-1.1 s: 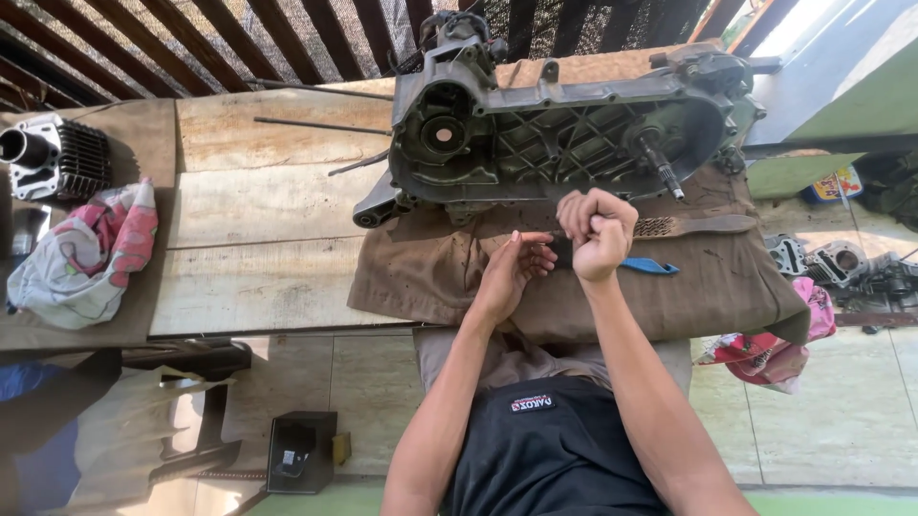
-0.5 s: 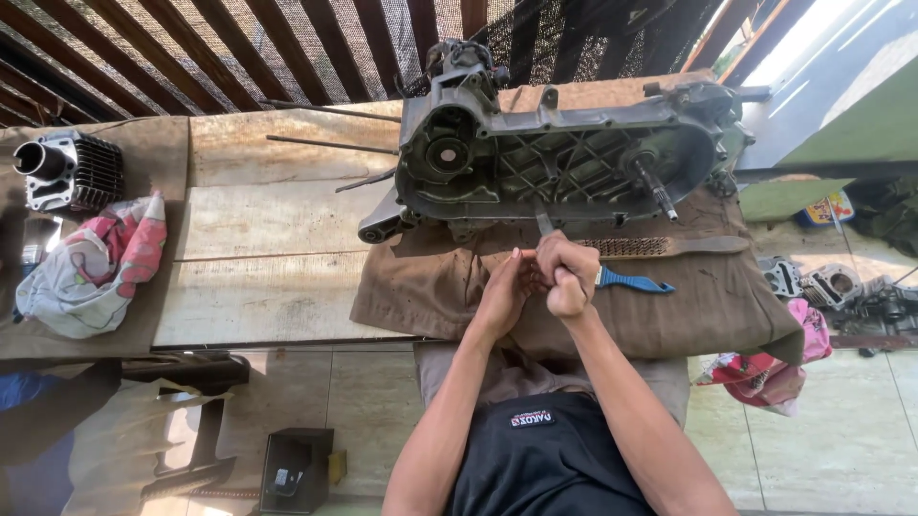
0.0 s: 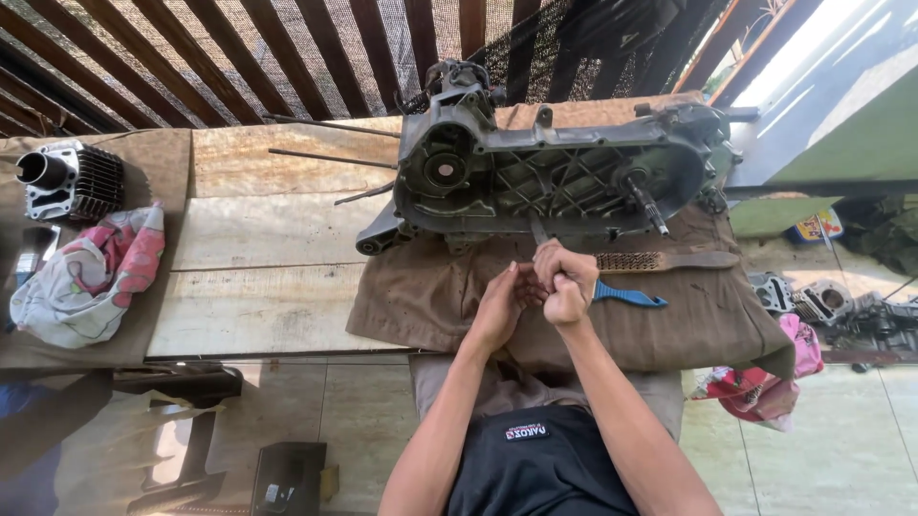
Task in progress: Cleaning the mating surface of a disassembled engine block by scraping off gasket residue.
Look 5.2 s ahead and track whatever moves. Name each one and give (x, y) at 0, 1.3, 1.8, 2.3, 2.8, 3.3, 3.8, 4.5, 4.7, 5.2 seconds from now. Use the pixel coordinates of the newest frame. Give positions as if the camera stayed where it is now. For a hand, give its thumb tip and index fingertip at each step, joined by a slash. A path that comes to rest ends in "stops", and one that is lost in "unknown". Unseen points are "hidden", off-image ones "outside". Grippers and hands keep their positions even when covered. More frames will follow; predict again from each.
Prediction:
scraper knife with orange handle: (545, 245) (541, 251) (554, 253) (544, 253) (529, 260) (529, 260) (528, 263) (534, 255) (536, 260) (568, 240)
left hand: (513, 264)/(542, 268) (517, 269)/(539, 274) (515, 268)/(541, 271) (516, 268)/(541, 271) (527, 276)/(541, 285) (532, 282)/(545, 282) (519, 279)/(534, 270) (513, 282)/(525, 260) (509, 280)/(524, 270) (511, 281)/(526, 272)
right hand: (552, 278)/(549, 292) (535, 280)/(533, 300) (567, 272)/(562, 289) (549, 279)/(543, 292) (512, 292)/(510, 308) (510, 297)/(504, 308) (508, 299)/(503, 307) (530, 292)/(520, 291) (536, 288)/(524, 293) (614, 253)/(592, 250)

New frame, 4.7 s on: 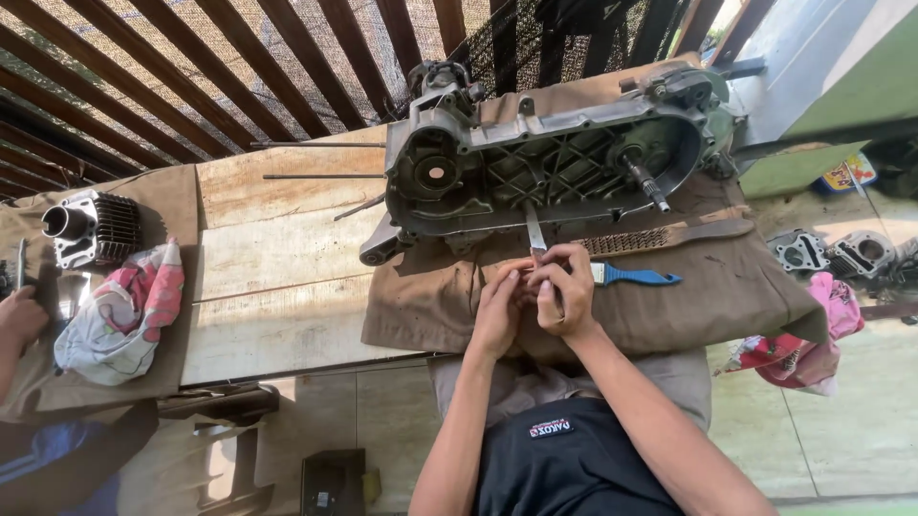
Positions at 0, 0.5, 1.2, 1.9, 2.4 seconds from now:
scraper knife with orange handle: (539, 249) (571, 224) (575, 232) (563, 237) (562, 254)
right hand: (542, 278)/(531, 284) (620, 232)/(598, 232) (573, 222)/(572, 229) (559, 235)/(556, 237) (549, 245)/(537, 243)

